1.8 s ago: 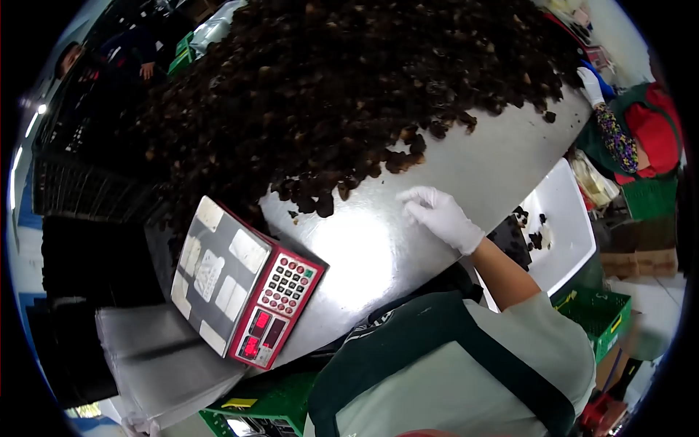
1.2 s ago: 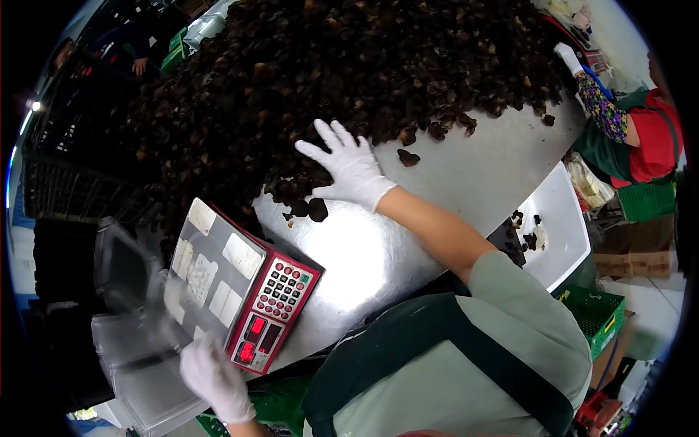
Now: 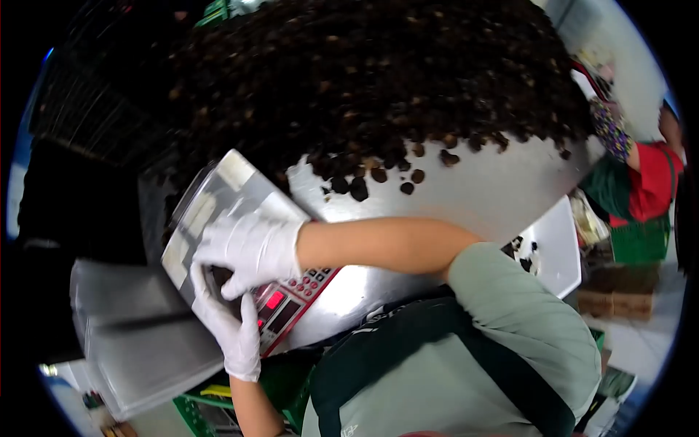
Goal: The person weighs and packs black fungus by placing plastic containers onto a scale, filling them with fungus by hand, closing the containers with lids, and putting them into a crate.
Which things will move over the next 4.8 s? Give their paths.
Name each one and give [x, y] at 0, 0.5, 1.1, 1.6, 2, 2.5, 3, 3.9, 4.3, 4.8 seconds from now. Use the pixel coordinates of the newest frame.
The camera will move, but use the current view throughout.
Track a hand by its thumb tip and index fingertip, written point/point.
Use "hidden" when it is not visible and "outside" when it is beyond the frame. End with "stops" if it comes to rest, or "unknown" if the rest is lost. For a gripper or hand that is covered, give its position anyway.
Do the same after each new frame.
handful of black fungus: [224, 279] [242, 266] stops
handful of black fungus: hidden hidden [357, 134] [225, 220] [243, 261] [253, 244] [253, 244] [253, 244] hidden hidden
few black fungus pieces: hidden hidden hidden hidden hidden hidden hidden [385, 156] [238, 240] hidden
left hand: [245, 294]/[198, 260] [245, 293]/[201, 259] [244, 293]/[206, 261] [247, 295]/[195, 262] [251, 291]/[195, 261] [247, 291]/[200, 261] [166, 307]/[135, 298] [173, 242]/[164, 225] [179, 255]/[165, 234] [201, 265]/[187, 238]
right hand: [226, 286]/[211, 257] [395, 164]/[395, 126] [348, 136]/[350, 131] [224, 237]/[223, 224] [260, 238]/[253, 216] [380, 169]/[374, 163] [523, 187]/[529, 169] [382, 165]/[377, 157] [243, 253]/[224, 243] [292, 213]/[284, 192]

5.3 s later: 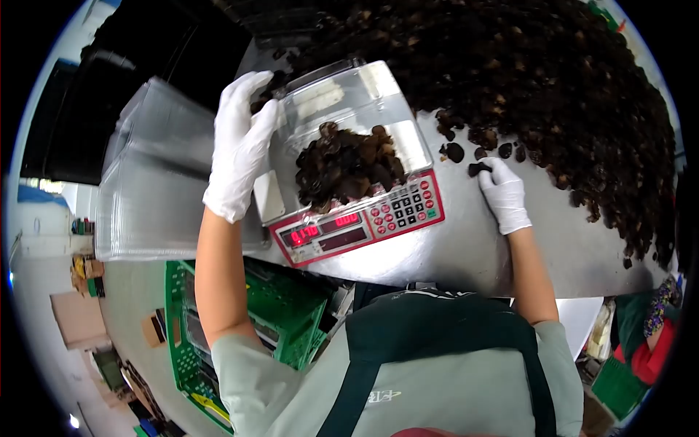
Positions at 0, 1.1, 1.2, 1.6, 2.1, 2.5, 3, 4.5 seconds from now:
left hand: [277, 103]/[270, 77] [278, 113]/[275, 95] [272, 118]/[269, 98] [267, 122]/[262, 99] [270, 109]/[262, 91] [278, 108]/[260, 88] [281, 107]/[272, 87] [256, 161]/[242, 130]
right hand: [482, 170]/[484, 160] [361, 163]/[351, 150] [351, 165]/[345, 150] [502, 146]/[491, 159] [476, 147]/[471, 120] [415, 94]/[412, 92] [465, 188]/[467, 180] [480, 157]/[477, 148]

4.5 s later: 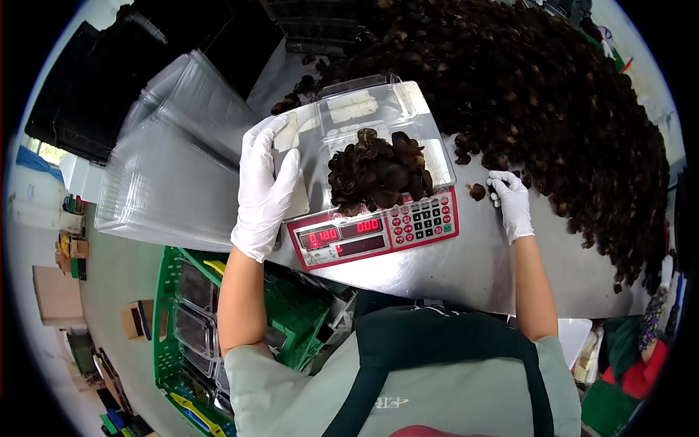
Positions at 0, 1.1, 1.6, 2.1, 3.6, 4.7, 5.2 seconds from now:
clear plastic clamshell container: [369, 151] [379, 163] [371, 157] [370, 192] hidden hidden hidden
clear plastic clamshell container: hidden hidden hidden hidden hidden [400, 147] [384, 153]
handful of black fungus: [375, 175] [381, 162] [372, 154] [371, 189] hidden hidden hidden
handful of black fungus: hidden hidden hidden hidden [532, 129] [528, 139] [499, 167]
left hand: [296, 153]/[286, 120] [328, 215]/[330, 174] [331, 201]/[304, 158] [332, 241]/[301, 198] [124, 228]/[101, 196] [382, 223]/[389, 186] [342, 208]/[349, 177]
right hand: [491, 181]/[489, 173] [441, 188]/[431, 162] [424, 165]/[417, 158] [437, 200]/[429, 190] [471, 246]/[462, 248] [525, 141]/[531, 129] [516, 144]/[504, 138]

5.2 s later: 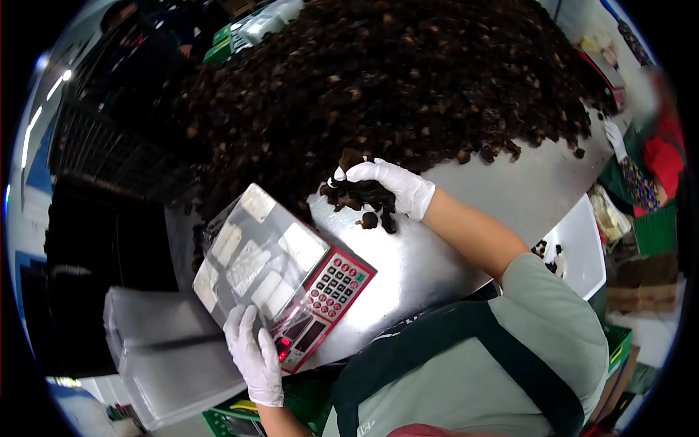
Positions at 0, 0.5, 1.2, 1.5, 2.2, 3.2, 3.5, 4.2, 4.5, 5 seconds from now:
clear plastic clamshell container: [260, 273] [265, 257] [266, 253] [266, 252] [269, 254] [261, 261] [262, 261] [262, 257] [262, 257] [248, 251]
handful of black fungus: [360, 193] [253, 297] [278, 278] stops
handful of black fungus: hidden hidden hidden [331, 133] [353, 155] [262, 275] [275, 264] stops
left hand: [262, 333]/[250, 310] [285, 329]/[255, 308] [278, 328]/[259, 313] [279, 328]/[259, 310] [276, 328]/[257, 308] [262, 330]/[238, 308] [263, 328]/[237, 307] [206, 328]/[178, 316] [219, 304]/[195, 288] [211, 262]/[188, 240]
right hand: [345, 173]/[336, 175] [258, 311]/[236, 278] [311, 129]/[281, 96] [330, 137]/[323, 132] [351, 161]/[341, 144] [287, 294]/[241, 288] [299, 271]/[240, 258] [373, 168]/[374, 159] [376, 185]/[374, 178] [384, 189]/[382, 175]

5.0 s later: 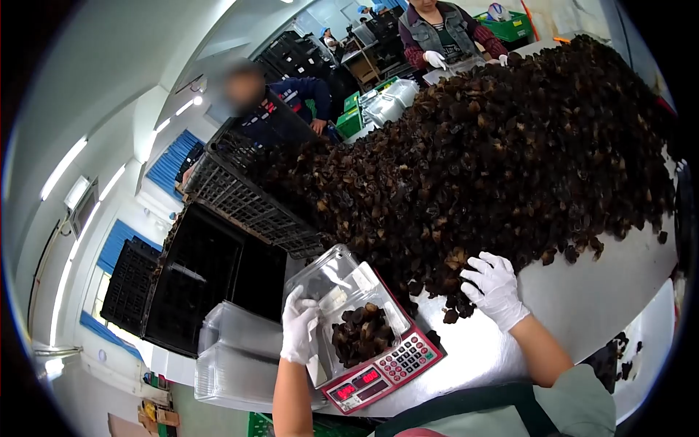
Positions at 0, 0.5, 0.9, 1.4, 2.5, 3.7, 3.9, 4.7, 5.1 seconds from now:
clear plastic clamshell container: [347, 311] [360, 330] [361, 330] [363, 332] outside hidden hidden hidden hidden
clear plastic clamshell container: hidden hidden hidden hidden hidden [185, 342] [237, 338] [348, 327] [344, 332]
handful of black fungus: [363, 333] [360, 328] [361, 327] [363, 327] outside hidden hidden hidden hidden
handful of black fungus: hidden hidden hidden hidden hidden [466, 273] [466, 273] [450, 279] [429, 260]
left hand: [315, 311]/[302, 290] [336, 371]/[330, 348] [338, 370]/[319, 343] [342, 373]/[323, 345] outside [180, 381]/[175, 371] [268, 383]/[264, 370] [340, 375]/[336, 358] [328, 371]/[318, 349]
right hand: [465, 286]/[466, 273] [395, 345]/[395, 309] [395, 337]/[394, 310] [399, 336]/[392, 309] [386, 356]/[383, 346] [488, 329]/[484, 319] [490, 312]/[489, 281] [453, 289]/[447, 272] [418, 243]/[412, 250]

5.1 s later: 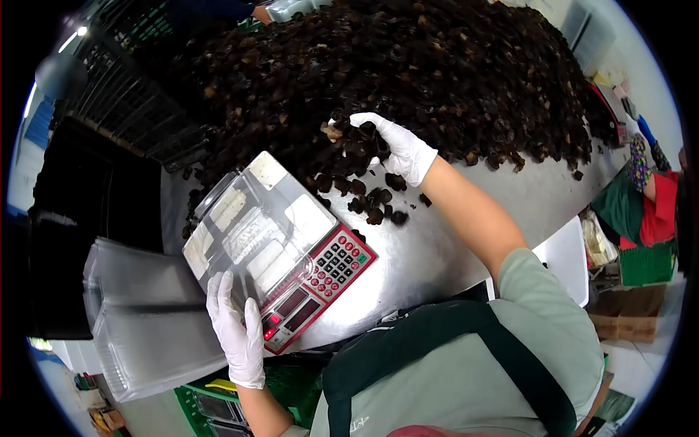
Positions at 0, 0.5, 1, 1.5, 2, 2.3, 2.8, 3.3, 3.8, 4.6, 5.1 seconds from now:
clear plastic clamshell container: [253, 246] [251, 246] [251, 243] [255, 245] [251, 242] [243, 250] [245, 249] [245, 249] [251, 245] [238, 238] [259, 263]
handful of black fungus: [356, 142] [237, 256] [262, 259] stops
few black fungus pieces: hidden hidden [392, 254] [373, 218] [365, 202] [263, 216] [262, 245] [262, 245] hidden hidden hidden
left hand: [247, 304]/[227, 275] [261, 304]/[215, 270] [262, 302]/[221, 266] [261, 299]/[224, 266] [257, 299]/[219, 268] [234, 301]/[193, 276] [221, 303]/[180, 280] [191, 250]/[165, 227] [195, 233]/[172, 216] [174, 251]/[161, 227] [216, 316]/[217, 298]
right hand: [350, 116]/[337, 129] [242, 266]/[217, 245] [390, 198]/[386, 164] [366, 236]/[355, 197] [354, 205]/[355, 201] [257, 228]/[250, 218] [283, 171]/[270, 174] [401, 182]/[394, 178] [381, 200]/[366, 190] [277, 208]/[264, 194] [368, 202]/[358, 179]

